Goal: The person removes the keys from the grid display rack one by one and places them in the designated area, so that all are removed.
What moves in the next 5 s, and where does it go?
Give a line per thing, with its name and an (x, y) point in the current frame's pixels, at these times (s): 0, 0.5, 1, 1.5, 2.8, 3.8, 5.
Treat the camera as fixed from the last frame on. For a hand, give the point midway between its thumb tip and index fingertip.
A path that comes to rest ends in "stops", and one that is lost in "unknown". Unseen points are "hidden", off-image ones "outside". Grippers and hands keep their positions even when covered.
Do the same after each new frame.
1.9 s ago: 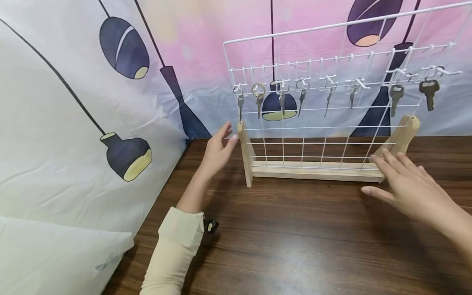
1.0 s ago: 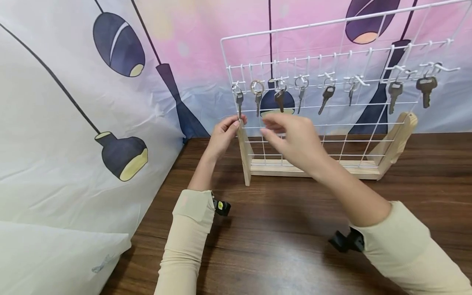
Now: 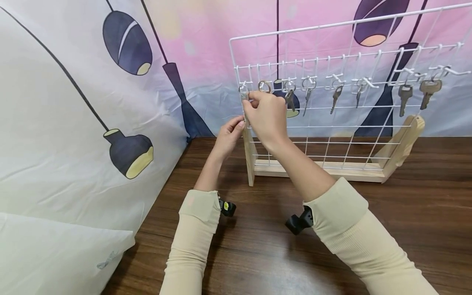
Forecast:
small silver key on ring: (245, 96) (243, 97) (247, 101) (258, 134) (261, 197) stops
right hand: (238, 97) (237, 99) (242, 98) (253, 128) (256, 195) (258, 165) (259, 100)

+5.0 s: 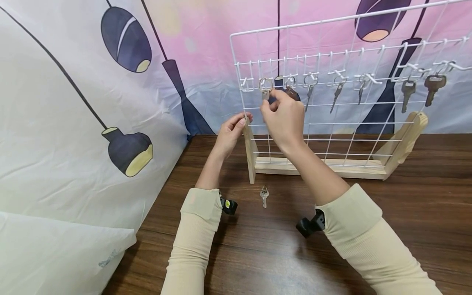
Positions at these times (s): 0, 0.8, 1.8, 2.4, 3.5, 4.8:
silver key on large brass ring: (266, 93) (262, 94) (277, 131) (278, 169) (278, 191) (278, 193)
right hand: (260, 97) (255, 99) (270, 135) (272, 171) (273, 195) (285, 127)

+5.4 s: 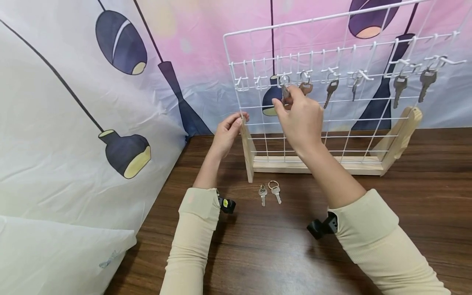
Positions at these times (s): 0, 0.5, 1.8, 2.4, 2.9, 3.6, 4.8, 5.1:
silver key on thin ring: (285, 93) (287, 92) (298, 121) (295, 158) (291, 179) (287, 189) stops
right hand: (275, 94) (281, 95) (290, 123) (287, 161) (284, 184) (281, 194) (288, 151) (295, 110)

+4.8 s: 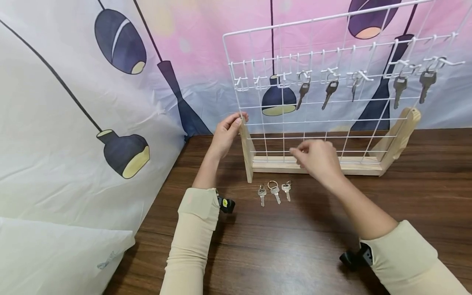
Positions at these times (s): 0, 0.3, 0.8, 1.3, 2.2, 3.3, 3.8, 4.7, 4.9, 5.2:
square-headed silver key on ring: (303, 90) (303, 90) (306, 87) (306, 90) (307, 87) (303, 146) (304, 173) (301, 183) stops
right hand: (287, 152) (295, 110) (297, 87) (300, 99) (301, 95) (295, 152) (295, 177) (297, 189) (296, 190) (297, 193)

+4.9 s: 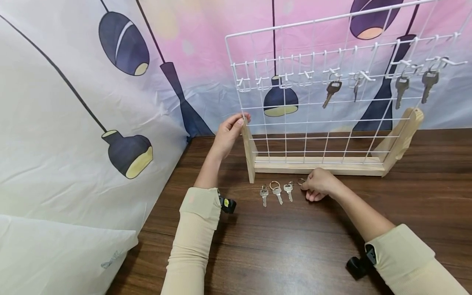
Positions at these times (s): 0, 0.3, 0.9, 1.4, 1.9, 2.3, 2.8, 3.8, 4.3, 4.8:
broad-headed silver key on ring: (333, 89) (333, 89) (333, 89) (333, 89) (333, 88) (333, 90) (335, 91) (341, 94) (335, 114) (322, 143)
right hand: (299, 190) (299, 194) (299, 194) (308, 152) (324, 93) (323, 92) (326, 94) (334, 98) (327, 119) (317, 144)

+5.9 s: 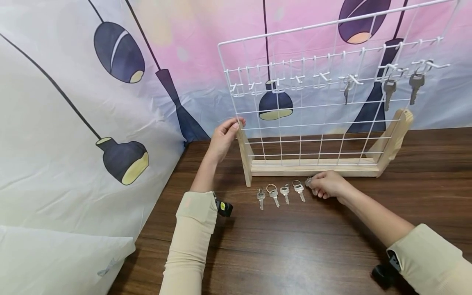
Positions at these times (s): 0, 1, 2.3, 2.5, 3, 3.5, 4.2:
silver key on small ring: (347, 92) (347, 92) (347, 92) (347, 92) (351, 88) (355, 93) (362, 95)
right hand: (304, 188) (308, 191) (345, 91) (344, 88) (348, 89) (353, 93) (363, 96)

